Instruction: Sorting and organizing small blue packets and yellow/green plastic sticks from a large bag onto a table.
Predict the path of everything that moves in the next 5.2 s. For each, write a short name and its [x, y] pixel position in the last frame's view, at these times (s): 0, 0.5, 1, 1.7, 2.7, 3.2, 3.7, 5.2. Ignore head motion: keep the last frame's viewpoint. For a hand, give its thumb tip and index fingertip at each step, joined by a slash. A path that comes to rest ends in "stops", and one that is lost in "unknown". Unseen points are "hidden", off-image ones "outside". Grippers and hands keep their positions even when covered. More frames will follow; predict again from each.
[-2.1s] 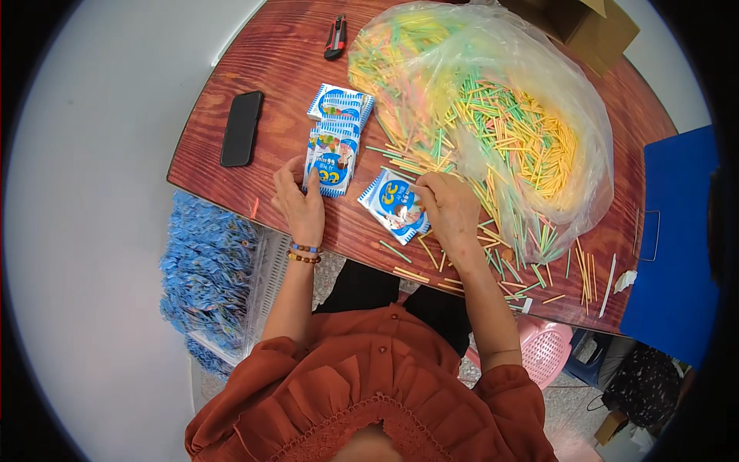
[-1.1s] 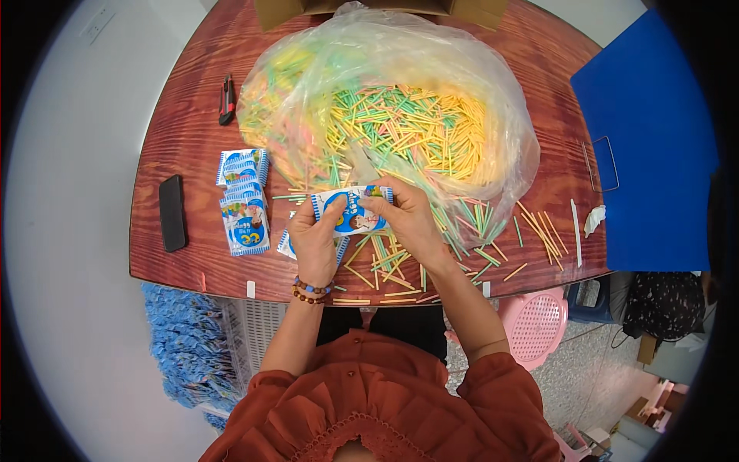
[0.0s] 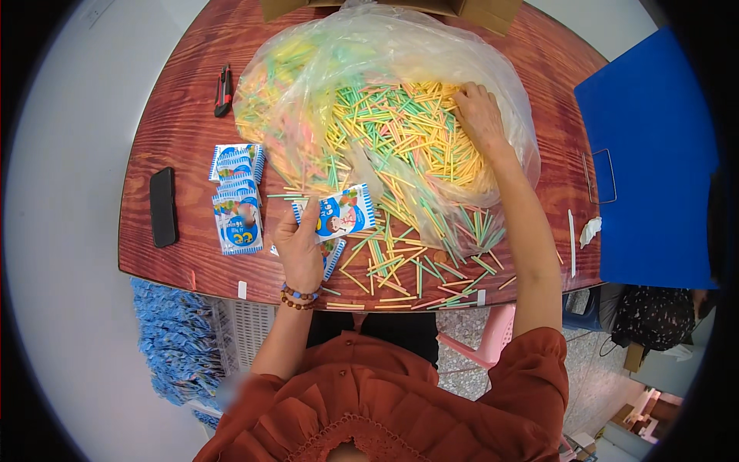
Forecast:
blue and white packet: [336, 214] [333, 213] [343, 197] [335, 202] [327, 191] [318, 194] [277, 186] [240, 236]
bunch of yellow sticks: hidden [468, 94] [429, 144] [388, 176] [360, 185] hidden hidden hidden
left hand: [309, 201]/[319, 206] [308, 202]/[316, 204] [314, 188]/[328, 191] [303, 199]/[317, 203] [295, 193]/[307, 188] [293, 191]/[307, 182] [261, 202]/[267, 189] [307, 222]/[287, 196]
right hand: [459, 107]/[457, 97] [466, 99]/[463, 95] [435, 131]/[418, 127] [390, 165]/[376, 158] [372, 165]/[352, 129] [344, 157]/[321, 131] [294, 185]/[287, 173] [327, 217]/[334, 210]

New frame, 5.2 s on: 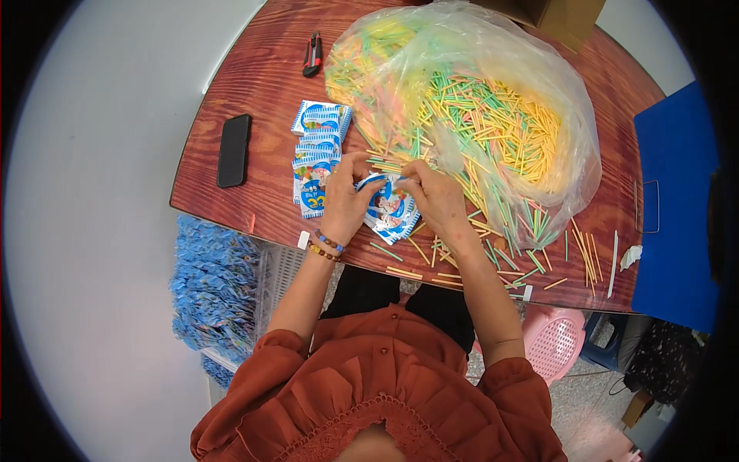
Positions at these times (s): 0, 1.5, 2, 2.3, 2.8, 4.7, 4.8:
blue and white packet: [389, 202] [412, 188] [413, 187] [409, 185] [412, 184] [424, 185] [422, 189]
bunch of yellow sticks: hidden hidden hidden [533, 100] [549, 100] [469, 194] [466, 198]
left hand: [384, 187]/[369, 159] [403, 176]/[411, 180] [399, 178]/[406, 176] [398, 176]/[404, 173] [398, 173]/[405, 171] [411, 171]/[418, 176] [416, 177]/[420, 177]
right hand: [404, 186]/[411, 181] [521, 134]/[515, 135] [529, 109]/[529, 98] [532, 104]/[534, 97] [543, 98]/[539, 96] [475, 188]/[463, 182] [464, 193]/[453, 188]

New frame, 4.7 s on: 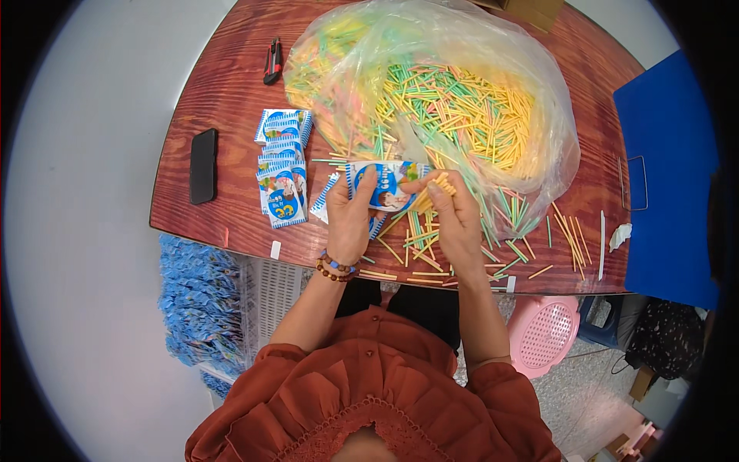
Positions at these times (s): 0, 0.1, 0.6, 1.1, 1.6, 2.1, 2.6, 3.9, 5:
blue and white packet: [386, 185] [386, 188] [381, 190] [393, 191] [388, 195] [381, 193] [378, 180] [280, 203] [278, 201]
bunch of yellow sticks: [434, 189] [433, 193] [455, 193] [468, 183] [442, 183] [432, 162] [420, 171] hidden hidden
left hand: [372, 172]/[380, 176] [379, 176]/[383, 177] [366, 174]/[377, 188] [369, 177]/[383, 193] [362, 186]/[379, 190] [360, 179]/[374, 188] [360, 173]/[374, 170] [293, 206]/[267, 188] [377, 185]/[378, 181]
right hand: [440, 183]/[427, 177] [429, 189]/[418, 185] [466, 181]/[450, 176] [487, 175]/[474, 162] [457, 178]/[448, 166] [438, 149]/[422, 148] [425, 166]/[411, 152] [303, 183]/[307, 177] [398, 190]/[398, 190]

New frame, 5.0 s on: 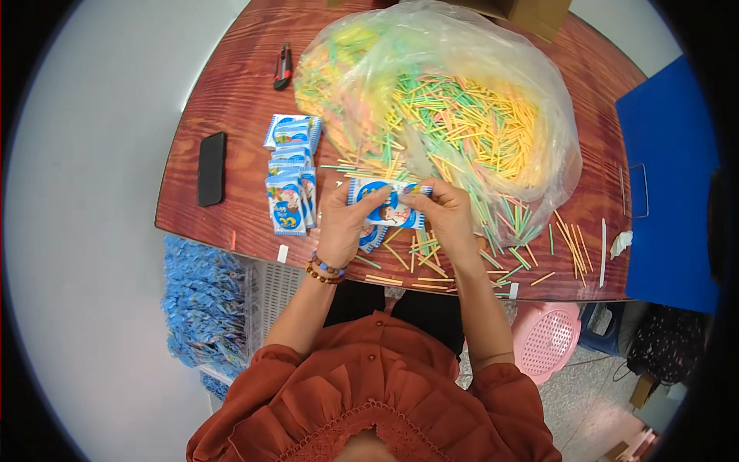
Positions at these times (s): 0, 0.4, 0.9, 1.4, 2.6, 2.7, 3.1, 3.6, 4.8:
blue and white packet: [388, 203] [389, 205] [376, 203] [375, 202] [390, 185] [391, 183] [397, 185] [391, 182] [295, 209]
bunch of green and yellow sticks: hidden hidden hidden [481, 94] [472, 118] [498, 108] [469, 171] [431, 175] hidden
left hand: [384, 191]/[384, 187] [375, 190]/[382, 190] [361, 187]/[366, 186] [360, 187]/[367, 185] [370, 172]/[383, 173] [369, 171]/[382, 172] [375, 171]/[388, 176] [370, 170]/[385, 166] [277, 205]/[273, 197]
right hand: [404, 196]/[405, 196] [437, 185]/[432, 192] [474, 108]/[476, 102] [478, 101]/[482, 97] [472, 112]/[468, 107] [486, 107]/[475, 100] [470, 166]/[461, 157] [415, 173]/[412, 145] [326, 190]/[335, 177]

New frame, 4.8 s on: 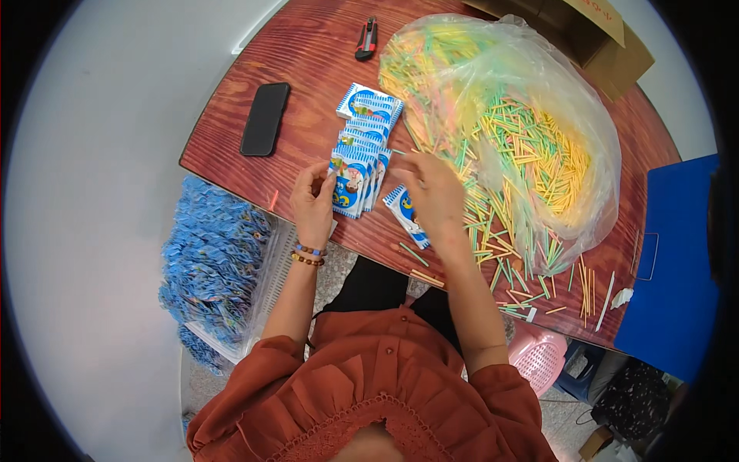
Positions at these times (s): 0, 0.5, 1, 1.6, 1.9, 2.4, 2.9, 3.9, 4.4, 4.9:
blue and white packet: [413, 210] [429, 204] [453, 202] [449, 203] [456, 205] [468, 204] [469, 211] [454, 196] [443, 192] [446, 193]
left hand: [334, 176]/[330, 166] [333, 175]/[319, 159] [454, 184]/[454, 183] [445, 185]/[441, 177] [453, 183]/[452, 182] [463, 183]/[462, 183] [466, 193]/[466, 193] [443, 175]/[449, 188] [434, 175]/[442, 185] [438, 176]/[447, 182]
right hand: [398, 176]/[408, 166] [449, 202]/[454, 201] [469, 201]/[466, 199] [475, 200]/[478, 191] [477, 200]/[476, 196] [483, 201]/[477, 200] [484, 203]/[480, 202] [546, 150]/[547, 150] [533, 139]/[537, 138] [536, 143]/[539, 141]

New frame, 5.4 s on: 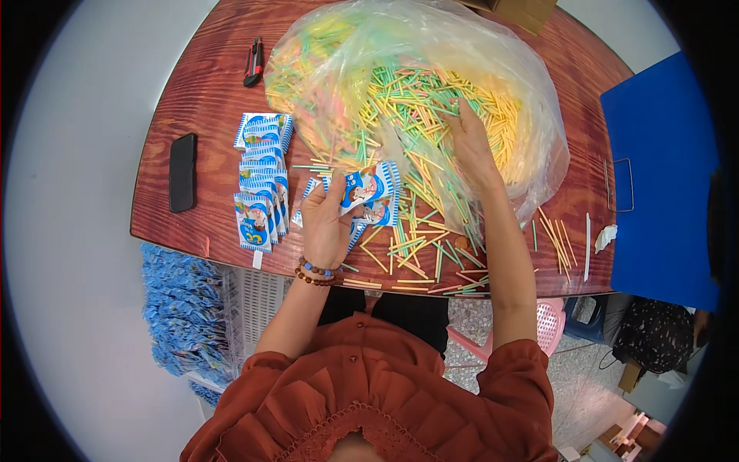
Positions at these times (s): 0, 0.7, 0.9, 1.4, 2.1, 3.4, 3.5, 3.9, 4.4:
blue and white packet: [354, 189] [358, 186] [358, 189] [357, 181] [345, 162] [255, 228] [257, 232] [257, 241] [257, 241]
blue and white packet: [378, 207] [378, 207] [378, 207] [378, 207] [378, 207] [359, 208] [366, 203] [362, 198] [374, 193]
bunch of mostly green sticks: [450, 104] [457, 159] [436, 166] [384, 166] hidden hidden hidden hidden hidden
left hand: [336, 175]/[350, 183] [333, 173]/[353, 187] [331, 175]/[352, 184] [326, 171]/[346, 165] [316, 158]/[335, 143] [265, 225]/[236, 213] [263, 224]/[233, 212] [360, 186]/[359, 181] [365, 179]/[366, 176]
right hand: [451, 110]/[447, 102] [454, 153]/[441, 141] [427, 158]/[410, 146] [395, 161]/[384, 116] [344, 150]/[367, 80] [380, 202]/[385, 180] [382, 195]/[388, 181] [381, 193]/[381, 185] [390, 184]/[385, 185]

